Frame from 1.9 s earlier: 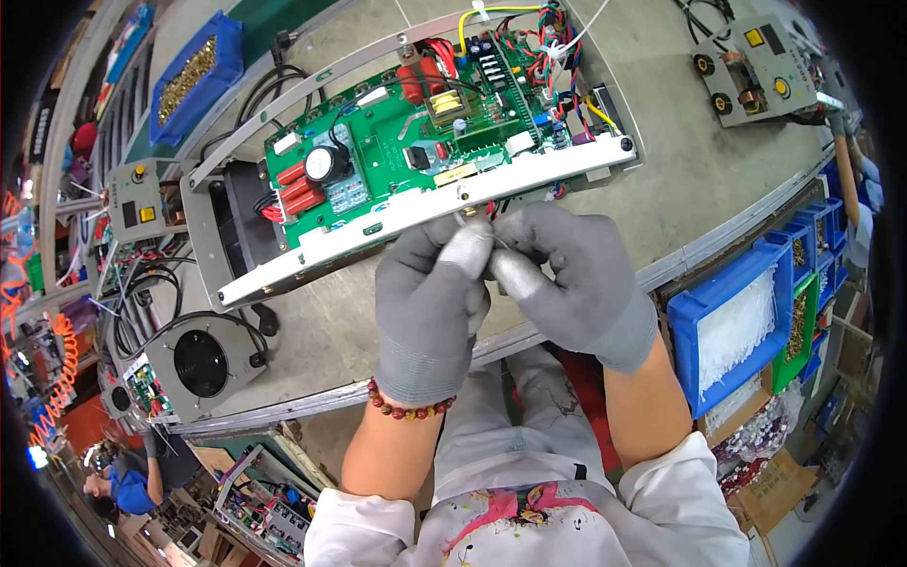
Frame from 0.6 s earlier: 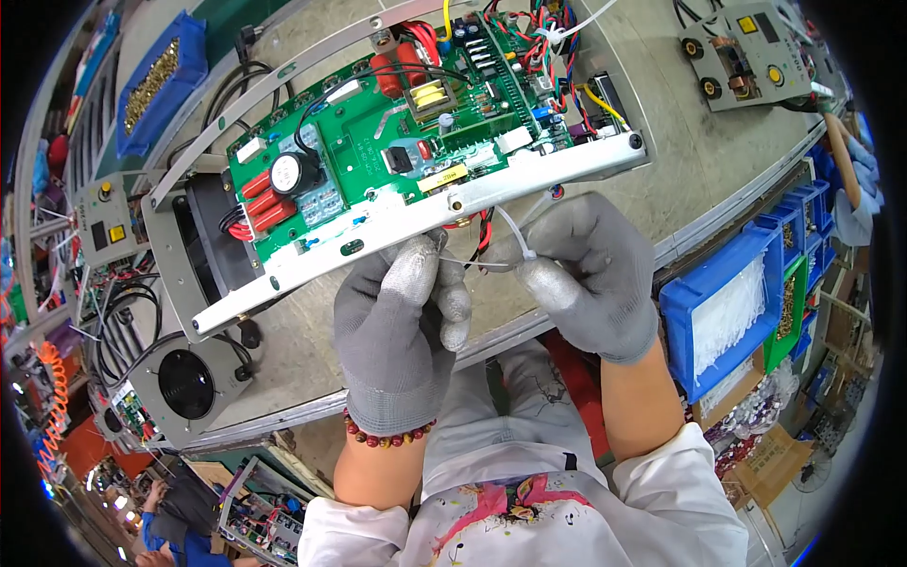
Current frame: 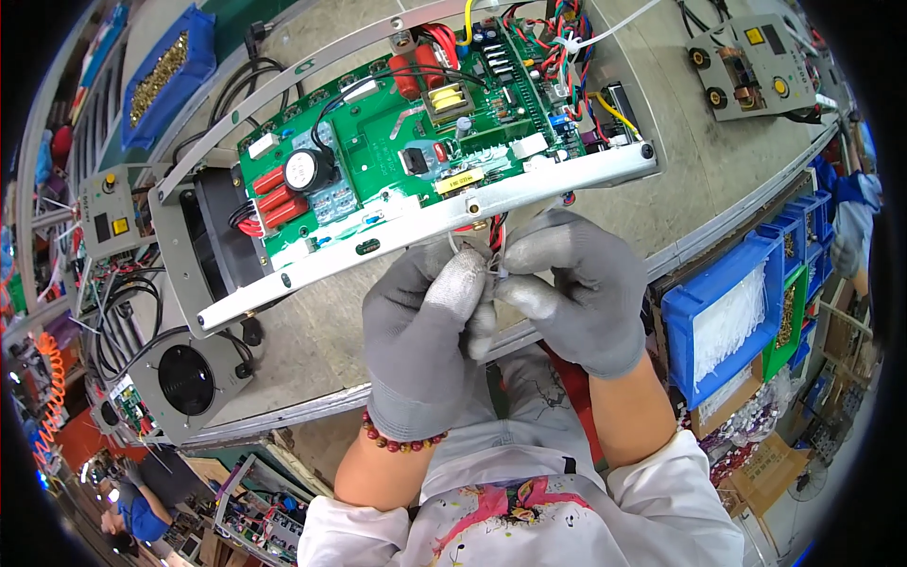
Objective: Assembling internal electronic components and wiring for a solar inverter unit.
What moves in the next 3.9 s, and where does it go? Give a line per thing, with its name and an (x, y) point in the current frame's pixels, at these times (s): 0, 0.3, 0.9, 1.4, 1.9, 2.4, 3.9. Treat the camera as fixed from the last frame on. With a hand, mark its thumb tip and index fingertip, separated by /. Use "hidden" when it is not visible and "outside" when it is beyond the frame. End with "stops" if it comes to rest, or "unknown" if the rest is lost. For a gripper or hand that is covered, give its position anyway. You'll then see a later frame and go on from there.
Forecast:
white zip tie: (489, 265) (465, 257) (467, 279) (473, 292) stops
twisted red and black wires: (496, 234) (496, 234) (496, 234) (496, 234) (485, 256) (494, 241) (510, 238)
left hand: (462, 256)/(484, 256) (459, 273)/(472, 272) (429, 231)/(445, 234) (474, 299)/(445, 260) (484, 238)/(454, 226) (501, 223)/(493, 210) (499, 246)/(494, 209)
right hand: (513, 284)/(517, 262) (503, 292)/(508, 271) (476, 345)/(472, 327) (747, 335)/(759, 323) (741, 327)/(743, 322) (771, 351)/(769, 338) (580, 231)/(577, 227)

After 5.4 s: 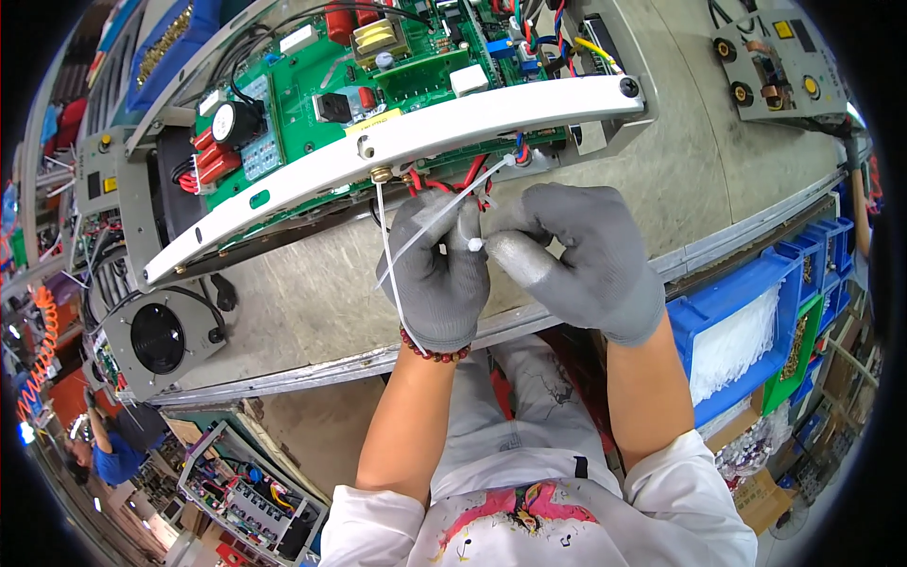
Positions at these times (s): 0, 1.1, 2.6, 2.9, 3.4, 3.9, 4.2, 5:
white zip tie: (475, 238) (460, 244) (470, 266) (499, 243) (506, 254) (513, 264) stops
twisted red and black wires: (456, 187) (454, 182) (419, 174) (424, 178) (417, 178) (411, 177) (414, 174) (426, 173)
left hand: (470, 211)/(456, 199) (467, 207)/(458, 196) (442, 182)/(467, 182) (433, 197)/(456, 200) (368, 168)/(394, 163) (469, 263)/(393, 225) (478, 178)/(411, 176) (469, 190)/(456, 178)
right hand: (504, 248)/(510, 240) (490, 255)/(499, 246) (476, 327)/(480, 313) (476, 276)/(490, 270) (412, 272)/(424, 272) (748, 386)/(755, 380) (740, 392)/(745, 385) (790, 415)/(797, 405)

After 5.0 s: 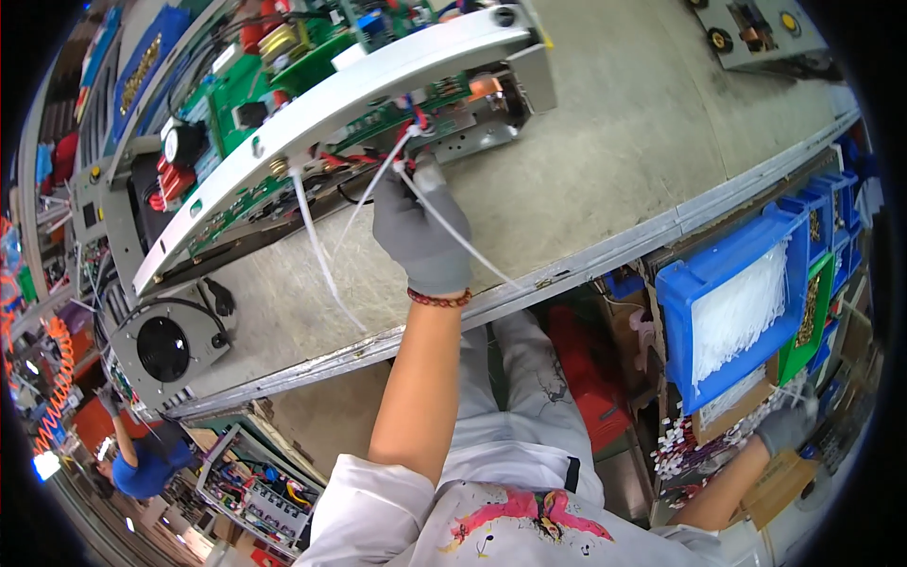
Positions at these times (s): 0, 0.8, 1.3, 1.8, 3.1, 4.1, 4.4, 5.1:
white zip tie: (798, 393) (480, 200) (510, 196) (515, 205) (580, 213) (512, 177) (475, 196) hidden
twisted red and black wires: (380, 159) (424, 174) (418, 178) (416, 191) hidden hidden hidden (414, 176)
left hand: (425, 170)/(413, 160) (449, 194)/(428, 163) (435, 187)/(431, 173) (442, 188)/(436, 176) (434, 223)/(422, 213) (420, 177)/(426, 168) (405, 169)/(405, 159) (394, 186)/(388, 184)
right hand: (807, 385)/(814, 374) (500, 187)/(495, 175) (494, 254)/(502, 216) (467, 198)/(466, 181) (443, 157)/(449, 132) (441, 172)/(453, 142) (426, 180)/(434, 160) (417, 191)/(419, 176)

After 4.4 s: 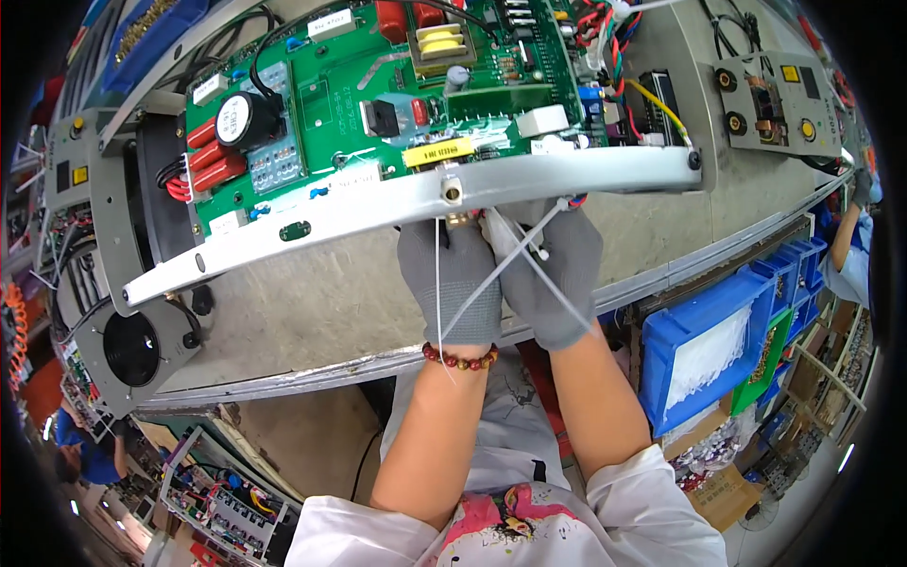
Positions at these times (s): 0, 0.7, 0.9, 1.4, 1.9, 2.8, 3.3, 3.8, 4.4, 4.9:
white zip tie: (529, 241) hidden hidden hidden (468, 243) (470, 237) hidden hidden hidden (479, 222)
left hand: (457, 197)/(451, 184) (434, 210)/(423, 204) (434, 234)/(419, 229) (457, 257)/(470, 239) (449, 244)/(444, 224) (451, 241)/(440, 226) (462, 215)/(475, 224) (458, 206)/(465, 199) (455, 200)/(461, 183) (448, 198)/(453, 197)
right hand: (493, 220)/(503, 201) (480, 229)/(489, 215) (460, 223)/(462, 212) (504, 223)/(502, 207) (497, 238)/(497, 217) (492, 247)/(489, 232) (485, 271)/(482, 251) (456, 254)/(474, 238) (467, 236)/(475, 234) (496, 235)/(506, 235)

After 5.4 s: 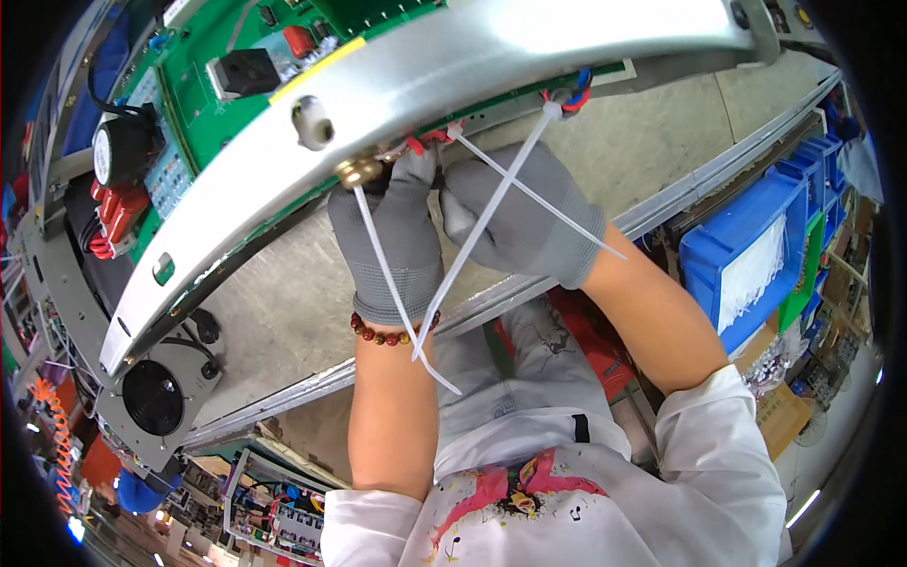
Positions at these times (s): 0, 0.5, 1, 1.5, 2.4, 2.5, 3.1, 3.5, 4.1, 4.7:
twisted red and black wires: (432, 139) (433, 120) (427, 135) (459, 108) (459, 108) (459, 108) (459, 108) (459, 108) (459, 108) hidden
left hand: (414, 146)/(414, 136) (423, 137)/(427, 152) (438, 147)/(449, 143) (404, 234)/(364, 211) (389, 149)/(358, 148) (378, 139)/(354, 147) (331, 166)/(318, 168) (317, 155)/(311, 169) (438, 379)/(409, 338) (261, 379)/(226, 366)
right hand: (453, 206)/(468, 205) (449, 222)/(459, 213) (463, 215)/(472, 212) (516, 186)/(522, 151) (438, 110)/(454, 92) (454, 108)/(476, 89) (482, 135)/(475, 119) (458, 151)/(453, 125) (476, 183)/(456, 142) (460, 294)/(442, 232)

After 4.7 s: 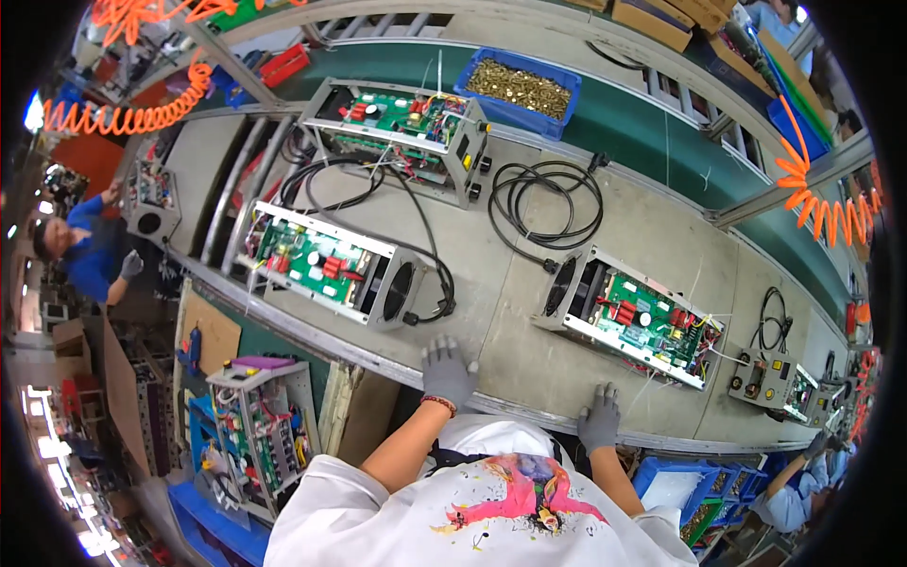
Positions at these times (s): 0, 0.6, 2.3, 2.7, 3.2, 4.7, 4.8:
coiled black power cord: (295, 146) (295, 146) (309, 130) (314, 135) (293, 130) (290, 152) (290, 150)
left hand: (475, 364)/(457, 336) (469, 366)/(438, 337) (287, 166)/(294, 145) (301, 171)/(309, 163) (281, 155)/(282, 158) (308, 200)/(300, 185) (309, 194)/(301, 180)
right hand: (585, 410)/(600, 387) (589, 415)/(603, 387) (471, 357)/(491, 334) (474, 370)/(491, 346) (476, 365)/(494, 337) (471, 349)/(482, 320) (472, 348)/(482, 319)

